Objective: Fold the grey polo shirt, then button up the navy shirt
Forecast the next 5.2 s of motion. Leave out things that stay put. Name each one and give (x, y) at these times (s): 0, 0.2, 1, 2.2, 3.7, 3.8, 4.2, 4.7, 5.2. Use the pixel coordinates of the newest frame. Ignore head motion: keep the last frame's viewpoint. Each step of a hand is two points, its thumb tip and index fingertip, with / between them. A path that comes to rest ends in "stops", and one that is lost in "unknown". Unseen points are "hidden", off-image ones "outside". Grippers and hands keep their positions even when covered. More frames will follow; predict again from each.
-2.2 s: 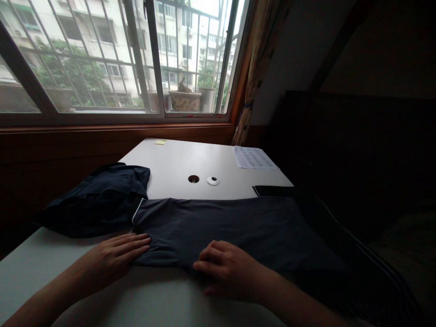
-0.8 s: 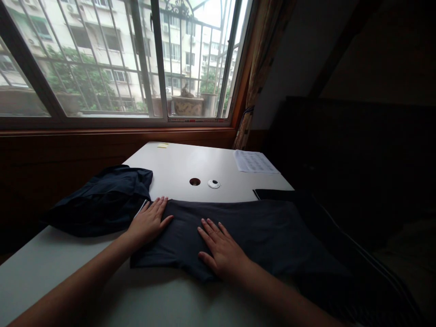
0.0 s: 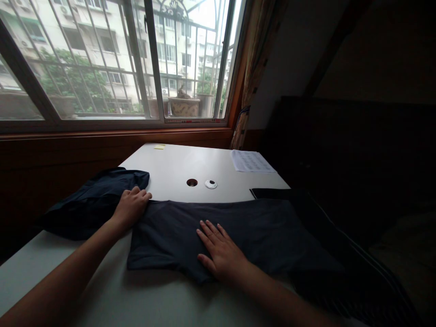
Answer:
grey polo shirt: (230, 233) (230, 233) (221, 239) (223, 241) (218, 232) (218, 231) (225, 239) (225, 239) (220, 238)
left hand: (147, 201)/(151, 202) (147, 199)/(151, 201) (193, 232)/(198, 215) (226, 228)/(232, 213) (266, 289)/(281, 270) (262, 293)/(277, 272) (221, 251)/(231, 231) (199, 241)/(209, 223) (191, 243)/(201, 227)

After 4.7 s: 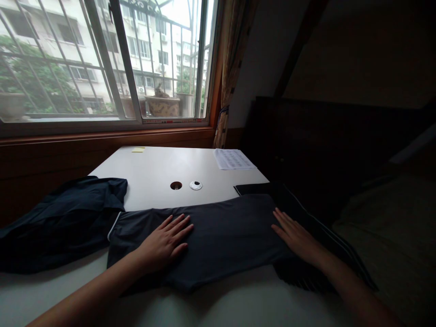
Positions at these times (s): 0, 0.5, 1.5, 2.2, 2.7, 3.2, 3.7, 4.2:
grey polo shirt: (208, 243) (208, 240) (169, 230) (173, 247) (193, 232) (196, 232) stops
left hand: (186, 247)/(195, 226) (177, 251)/(187, 232) (130, 206)/(132, 205) (137, 208)/(141, 206) (144, 212)/(149, 209) (146, 215)/(151, 212) (146, 216)/(152, 212) (173, 212)/(175, 207)

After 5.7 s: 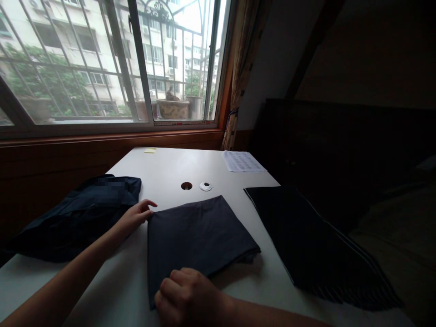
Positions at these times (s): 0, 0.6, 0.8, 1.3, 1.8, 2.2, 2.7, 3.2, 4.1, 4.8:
left hand: (155, 211)/(157, 207) (191, 217)/(196, 204) (199, 223)/(201, 206) (203, 231)/(207, 213) (185, 235)/(188, 213) (166, 222)/(173, 207) (203, 274)/(218, 249) (201, 281)/(214, 251) (201, 290)/(217, 257) (170, 223)/(171, 209)
right hand: (160, 307)/(167, 307) (217, 237)/(213, 217) (216, 247)/(213, 224) unknown

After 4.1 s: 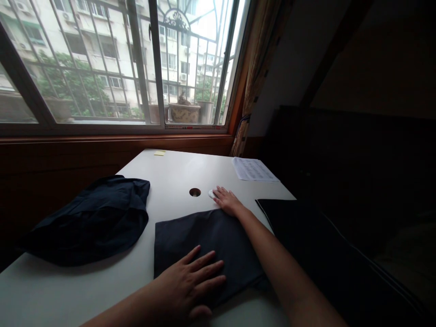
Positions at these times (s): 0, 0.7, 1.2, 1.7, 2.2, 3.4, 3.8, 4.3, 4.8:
left hand: (210, 318)/(228, 279) (178, 232)/(179, 216) (169, 220)/(170, 212) (167, 219)/(169, 215) (167, 219)/(170, 216) (169, 218)/(171, 219) (167, 218)/(170, 218) (165, 218)/(169, 219) (169, 219)/(173, 216)
right hand: (214, 199)/(213, 190) (233, 189)/(229, 188) (235, 193)/(230, 194) (234, 194)/(230, 196) (234, 194)/(230, 196) (233, 195)/(230, 196) (235, 194)/(229, 196) (222, 242)/(220, 221) (232, 261)/(230, 236)

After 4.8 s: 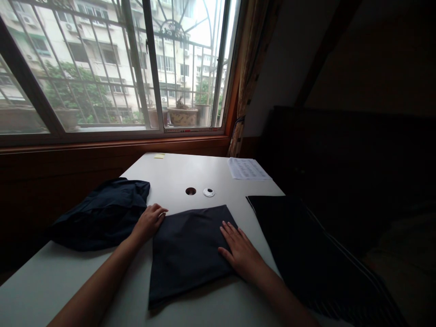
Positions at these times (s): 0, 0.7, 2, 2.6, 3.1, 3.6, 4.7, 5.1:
left hand: (166, 214)/(170, 212) (183, 242)/(186, 221) (164, 250)/(172, 232) (168, 256)/(179, 239) (213, 237)/(218, 219) (212, 212)/(212, 202) (225, 203)/(222, 199) (225, 206)/(225, 203)

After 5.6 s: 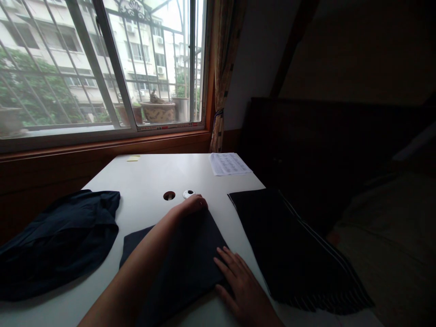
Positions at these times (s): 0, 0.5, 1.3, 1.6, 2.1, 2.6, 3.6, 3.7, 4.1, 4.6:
grey polo shirt: (181, 263) (181, 262) (175, 261) (174, 262) (171, 265) (182, 264) stops
left hand: (207, 207)/(208, 203) (206, 207)/(205, 203) (172, 225)/(171, 221) (165, 228)/(162, 225) (146, 250)/(136, 246) (147, 257)/(145, 255) (152, 230)/(147, 216) (147, 229)/(143, 216) (138, 226)/(142, 218) (146, 223)/(145, 223)
right hand: (220, 286)/(213, 260) (221, 286)/(214, 260) (231, 282)/(219, 262) (235, 261)/(224, 249) (215, 225)/(206, 219) (199, 210)/(193, 205) (196, 221)/(200, 206) (198, 220)/(202, 206) (207, 215)/(207, 209) (201, 219)/(203, 214)

